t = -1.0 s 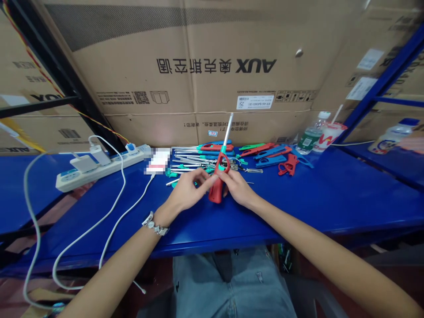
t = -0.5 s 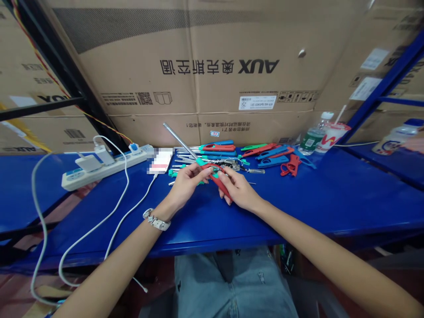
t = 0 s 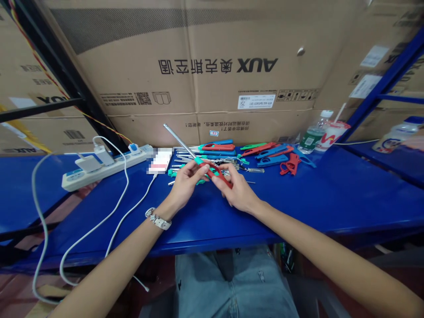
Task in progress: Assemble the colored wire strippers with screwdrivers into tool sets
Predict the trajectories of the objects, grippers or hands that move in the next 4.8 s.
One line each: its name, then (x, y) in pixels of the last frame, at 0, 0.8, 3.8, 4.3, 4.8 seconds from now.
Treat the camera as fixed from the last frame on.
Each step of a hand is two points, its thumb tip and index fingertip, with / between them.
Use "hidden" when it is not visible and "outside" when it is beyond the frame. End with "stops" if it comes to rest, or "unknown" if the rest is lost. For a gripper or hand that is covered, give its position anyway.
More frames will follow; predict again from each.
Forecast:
left hand: (210, 166)/(212, 166) (211, 170)/(212, 164) (216, 154)/(222, 162) (205, 141)/(215, 149) (218, 157)/(226, 162)

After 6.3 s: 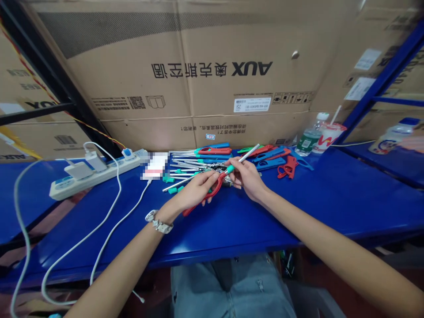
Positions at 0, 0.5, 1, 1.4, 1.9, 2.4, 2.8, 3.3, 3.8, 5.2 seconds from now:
left hand: (224, 174)/(222, 185) (223, 187)/(224, 181) (221, 186)/(222, 170) (222, 185)/(214, 184) (217, 186)/(214, 186) (217, 184)/(213, 184) (220, 185)/(218, 166) (203, 194)/(198, 179) (204, 195)/(202, 182) (212, 189)/(209, 188)
right hand: (227, 158)/(231, 168) (228, 161)/(229, 173) (230, 165)/(228, 174) (229, 168)/(228, 175) (228, 169)/(228, 176) (227, 169)/(228, 176) (217, 178)/(222, 188) (232, 170)/(232, 175) (232, 171)/(231, 174) (230, 178)/(226, 177)

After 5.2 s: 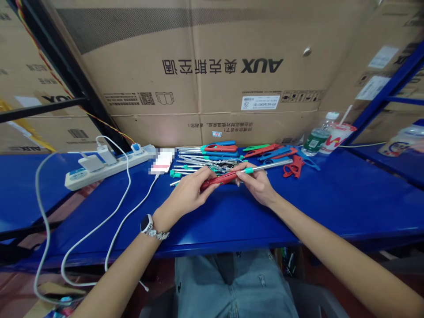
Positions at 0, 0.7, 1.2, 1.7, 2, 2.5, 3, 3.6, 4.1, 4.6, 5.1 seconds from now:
red long-neck utility lighter: (227, 178) (224, 179) (223, 180) (220, 187) (220, 187) (223, 179) (224, 181) (223, 183) (214, 186) (212, 195) (217, 196)
black and yellow screwdriver: hidden hidden hidden hidden hidden hidden hidden hidden (216, 178) (216, 178) (225, 177)
left hand: (218, 184)/(215, 183) (227, 182)/(221, 185) (228, 181)/(218, 188) (233, 176)/(222, 185) (231, 174)/(226, 185) (231, 182)/(225, 186) (227, 182)/(222, 185) (219, 169)/(212, 194) (188, 175)/(189, 199) (212, 168)/(200, 187) (217, 165)/(205, 179)
right hand: (236, 174)/(233, 173) (241, 163)/(244, 172) (227, 173)/(233, 177) (229, 167)/(232, 171) (227, 165)/(233, 172) (229, 163)/(237, 172) (232, 162)/(238, 173) (220, 177)/(220, 176) (216, 195)/(224, 190) (212, 197)/(216, 188) (225, 183)/(226, 178)

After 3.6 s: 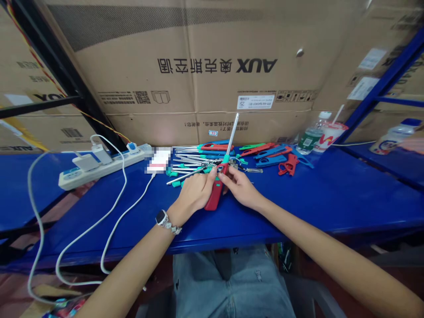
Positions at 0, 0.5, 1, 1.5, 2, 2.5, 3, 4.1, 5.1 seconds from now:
red long-neck utility lighter: (219, 181) (211, 184) (209, 193) (214, 194) (214, 194) (214, 194) (214, 194) (215, 195) (209, 191)
black and yellow screwdriver: hidden (212, 176) (212, 176) (221, 175) (216, 147) (208, 162) (214, 153) (239, 149) (238, 153)
left hand: (216, 167)/(209, 192) (184, 173)/(186, 196) (208, 166)/(196, 185) (213, 164)/(202, 178) (211, 169)/(208, 169) (196, 179)/(197, 180) (205, 171)/(204, 174) (221, 181)/(219, 182) (221, 193)/(213, 189)
right hand: (216, 175)/(216, 174) (212, 193)/(221, 188) (209, 195)/(213, 186) (222, 181)/(223, 176) (212, 146)/(218, 145) (196, 165)/(203, 155) (203, 160)/(208, 154) (226, 153)/(233, 151) (225, 156)/(232, 155)

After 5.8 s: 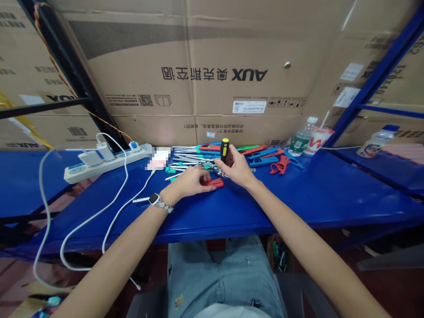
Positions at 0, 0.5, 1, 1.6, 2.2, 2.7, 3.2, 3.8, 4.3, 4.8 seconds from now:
black and yellow screwdriver: (224, 154) (224, 151) (213, 148) (229, 149) (234, 152) (229, 152) (224, 153) stops
left hand: (216, 188)/(209, 184) (232, 151)/(226, 147) (229, 143)/(221, 140) (217, 154)/(214, 156) (220, 188)/(216, 183) (219, 187)/(216, 184) (220, 173)/(218, 168) (230, 147)/(232, 146) (231, 142)/(232, 142) (233, 140)/(233, 142)
right hand: (213, 160)/(222, 158) (213, 161)/(221, 156) (211, 165)/(224, 165) (219, 157)/(224, 157) (223, 156)/(227, 158) (218, 157)/(223, 158) (212, 161)/(219, 159) (217, 160)/(218, 159) (214, 161)/(216, 158) (213, 161)/(218, 158)

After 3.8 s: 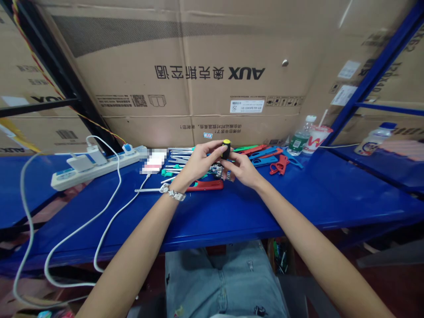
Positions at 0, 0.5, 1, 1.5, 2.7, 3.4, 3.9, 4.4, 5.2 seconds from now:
left hand: (229, 148)/(231, 147) (229, 143)/(230, 143) (231, 141)/(232, 143) (231, 143)/(232, 144) (220, 187)/(217, 186) stops

